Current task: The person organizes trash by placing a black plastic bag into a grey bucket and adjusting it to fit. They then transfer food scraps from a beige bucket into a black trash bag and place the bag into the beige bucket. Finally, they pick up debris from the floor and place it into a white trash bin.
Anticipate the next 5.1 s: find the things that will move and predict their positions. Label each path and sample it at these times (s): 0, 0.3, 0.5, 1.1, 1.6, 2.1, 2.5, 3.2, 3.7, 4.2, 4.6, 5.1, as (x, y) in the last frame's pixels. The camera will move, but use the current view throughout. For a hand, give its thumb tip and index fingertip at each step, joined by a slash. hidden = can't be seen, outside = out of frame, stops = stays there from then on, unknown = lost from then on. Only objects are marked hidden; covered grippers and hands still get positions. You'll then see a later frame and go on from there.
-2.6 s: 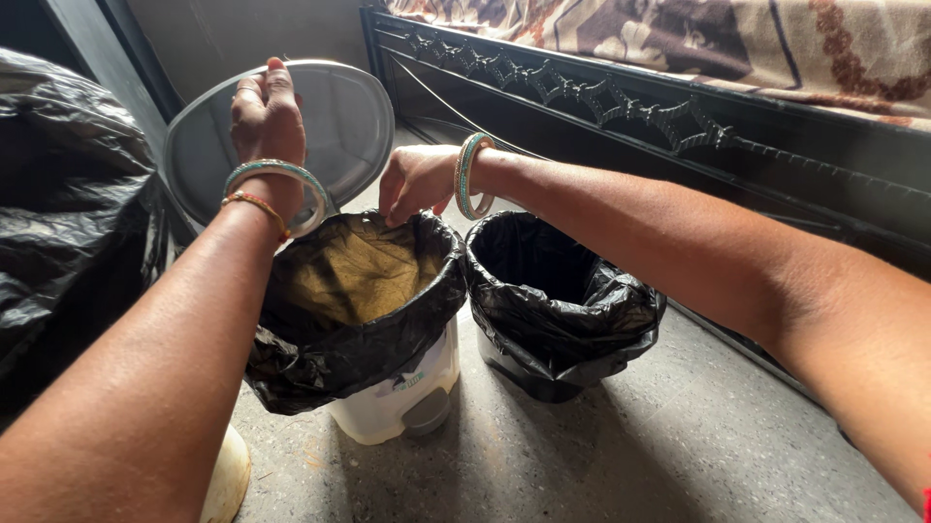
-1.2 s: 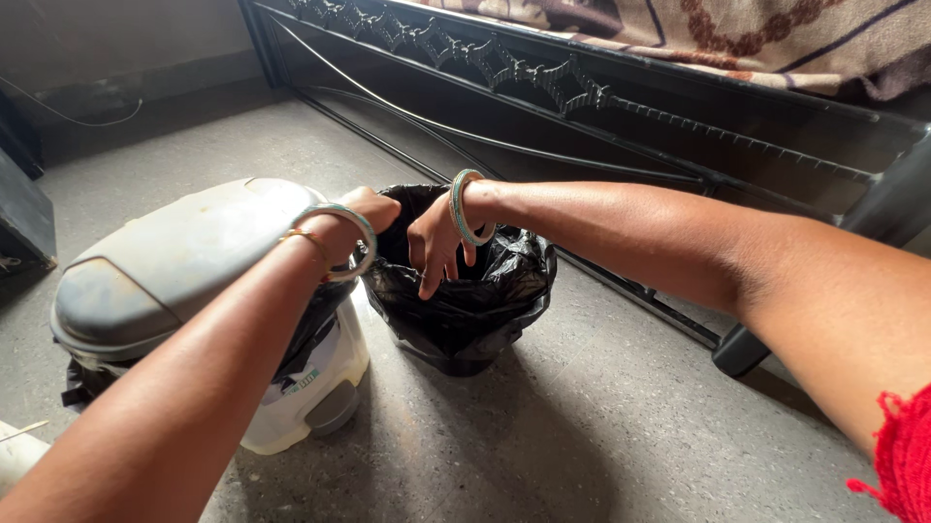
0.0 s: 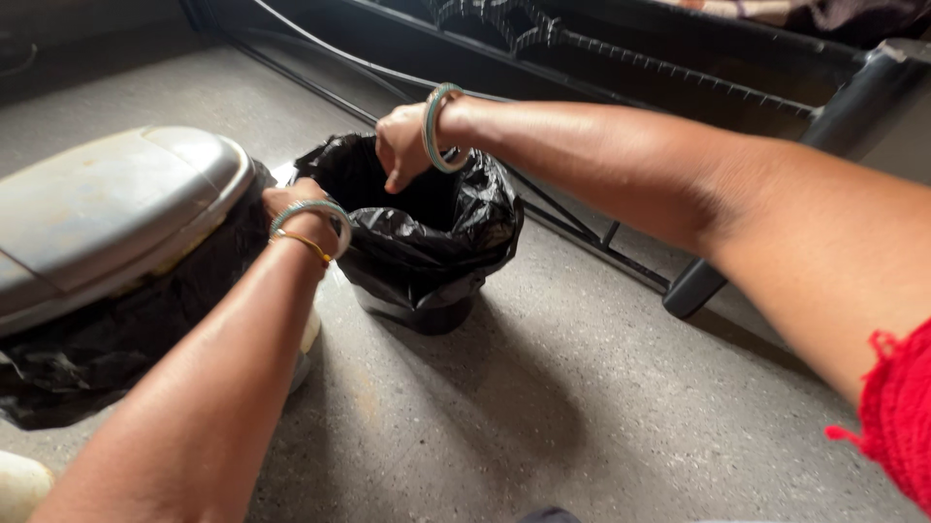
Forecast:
cream pedal bin with grey lid: (138, 291) (138, 291) (138, 291) (138, 291) (138, 291) (138, 291) (138, 291) (138, 291) (93, 352) (93, 336) (96, 328) (59, 357)
black trash bag: (415, 232) (405, 214) (404, 197) (401, 190) (413, 174) (371, 168) (248, 213) outside outside stops
left hand: (321, 200)/(305, 193) (312, 138)/(306, 115) (294, 106)/(287, 85) (281, 93)/(284, 95) (301, 97)/(298, 72) outside (192, 63)/(138, 4) (55, 425)/(93, 402) (122, 375)/(70, 385) (105, 323)/(15, 286) (62, 315)/outside outside
right hand: (395, 195)/(398, 179) (420, 183)/(407, 152) (438, 162)/(428, 115) (454, 136)/(457, 134) (447, 84)/(447, 85) (292, 2)/(291, 21) outside/(125, 57) (86, 289)/(97, 284) (108, 293)/outside (159, 273)/(25, 258) (146, 266)/(0, 253) (29, 183)/outside

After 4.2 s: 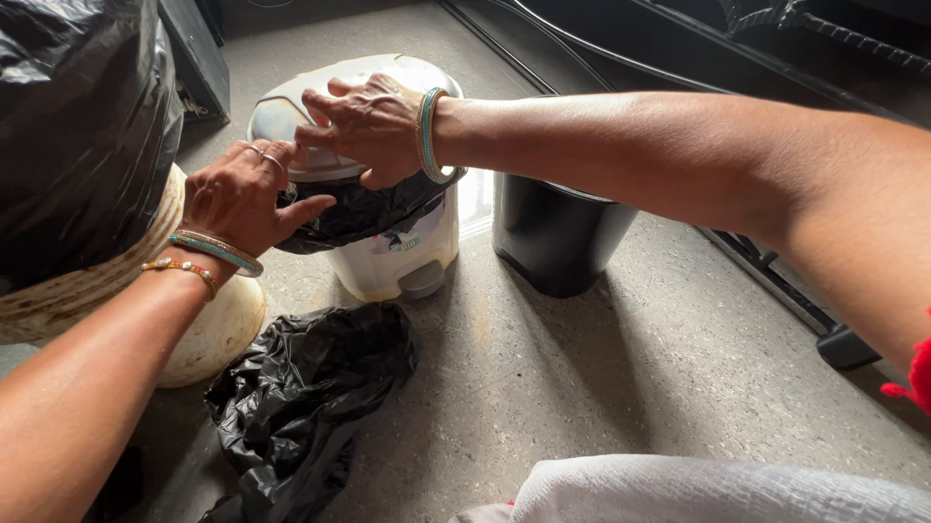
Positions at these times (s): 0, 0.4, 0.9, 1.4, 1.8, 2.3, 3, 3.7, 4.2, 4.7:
cream pedal bin with grey lid: (375, 189) (373, 186) (360, 192) (379, 204) (381, 209) (389, 201) (406, 224) (381, 215) (376, 222) (376, 222)
thin black trash bag: (364, 211) (364, 211) (364, 211) (353, 182) (358, 177) (349, 144) (362, 183) (379, 64) (352, 42) (233, 153)
left hand: (336, 203)/(292, 158) (310, 189)/(284, 133) (231, 25)/(211, 24) outside outside outside outside outside (329, 31)/outside (189, 54)/(204, 46)
right hand: (372, 179)/(302, 140) (368, 170)/(293, 131) (335, 81)/(317, 36) (344, 201)/(325, 201) (367, 276)/(289, 251) (338, 151)/(310, 121) (409, 241)/(355, 212) outside outside (208, 18)/outside

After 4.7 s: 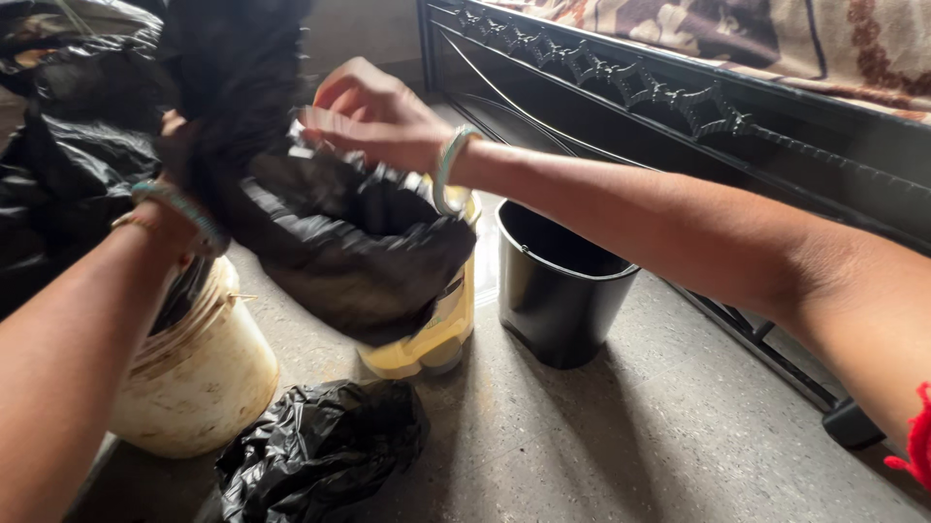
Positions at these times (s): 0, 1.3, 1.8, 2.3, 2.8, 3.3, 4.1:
cream pedal bin with grey lid: (422, 320) (393, 283) (394, 261) (383, 250) (389, 253) (399, 247) (392, 242)
black plastic bucket: (563, 283) (563, 283) (563, 283) (563, 283) (559, 269) (563, 259) (589, 20)
thin black trash bag: (313, 211) (287, 464) (373, 343) stops
left hand: (273, 142)/(282, 136) (273, 394)/(263, 376) (320, 235)/(315, 221) (341, 152)/(315, 117) (369, 85)/(307, 53) (363, 108)/(322, 48) (338, 77)/(329, 60)
right hand: (314, 124)/(322, 103) (349, 234)/(341, 242) (316, 187)/(325, 174) (397, 164)/(394, 153) (493, 265)/(515, 249) (522, 247)/(521, 242) (540, 100)/(538, 107)

